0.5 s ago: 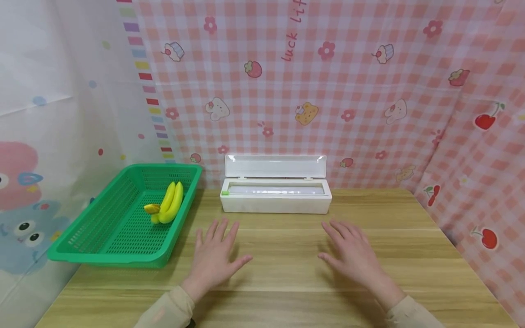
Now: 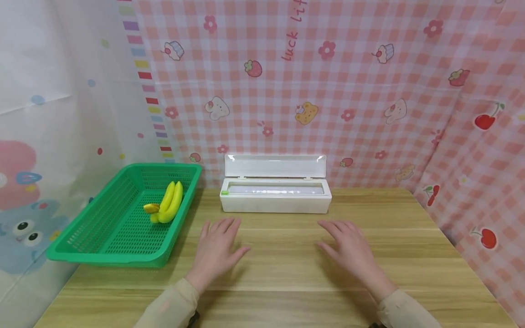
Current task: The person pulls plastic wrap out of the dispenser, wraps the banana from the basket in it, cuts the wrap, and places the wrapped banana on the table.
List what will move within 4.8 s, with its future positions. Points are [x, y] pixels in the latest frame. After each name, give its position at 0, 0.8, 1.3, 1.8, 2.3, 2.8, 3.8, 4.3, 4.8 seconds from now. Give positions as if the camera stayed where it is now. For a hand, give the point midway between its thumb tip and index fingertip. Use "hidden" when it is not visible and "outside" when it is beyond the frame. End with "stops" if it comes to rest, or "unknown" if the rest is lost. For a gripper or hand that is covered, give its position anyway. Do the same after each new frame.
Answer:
left hand: [244, 229] [242, 213] [247, 210] [255, 205] [257, 199] [251, 193] [236, 187] stops
right hand: [315, 229] [315, 216] [315, 214] [309, 211] [303, 206] [309, 195] [315, 189] stops

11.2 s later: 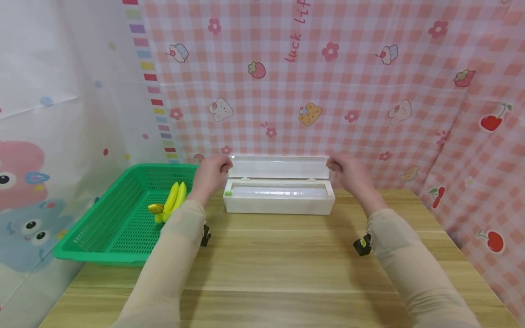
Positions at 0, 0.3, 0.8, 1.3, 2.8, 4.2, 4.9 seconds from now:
clear plastic wrap: [279, 178] [279, 176] [280, 174] [280, 172] [280, 167] stops
left hand: [231, 166] [230, 164] [228, 159] [227, 157] [220, 146] [214, 141] [213, 137]
right hand: [325, 166] [326, 164] [328, 158] [331, 155] [341, 143] [351, 138] [356, 133]

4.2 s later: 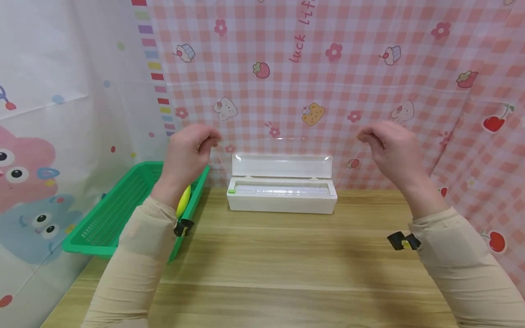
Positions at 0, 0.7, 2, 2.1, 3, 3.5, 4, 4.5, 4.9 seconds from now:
clear plastic wrap: [285, 164] [285, 162] [287, 184] [287, 185] [287, 214] [286, 224] [286, 235] [285, 244] [284, 247]
left hand: [220, 139] [218, 135] [214, 175] [214, 180] [215, 223] [217, 241] [220, 258] [224, 276] [226, 283]
right hand: [354, 137] [359, 132] [364, 173] [365, 178] [365, 230] [361, 249] [353, 268] [346, 284] [340, 291]

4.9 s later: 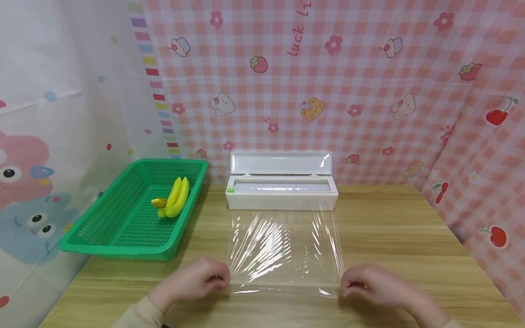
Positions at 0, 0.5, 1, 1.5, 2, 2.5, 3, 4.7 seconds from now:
left hand: [226, 282] [227, 286] [230, 291] [230, 291] [230, 290] [232, 290] [233, 277] [210, 221]
right hand: [341, 289] [338, 297] [340, 305] [337, 281] [328, 265] stops

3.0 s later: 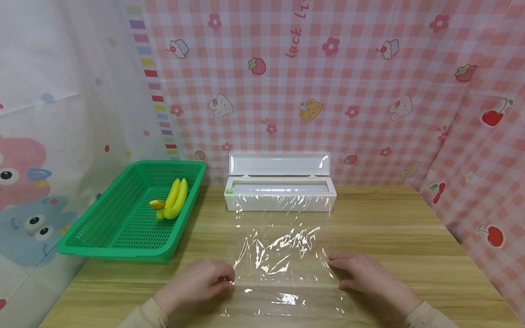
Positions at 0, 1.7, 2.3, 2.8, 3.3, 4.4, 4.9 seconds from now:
left hand: [232, 279] [209, 222] [188, 198] [178, 186] [172, 182] [173, 189] [174, 197]

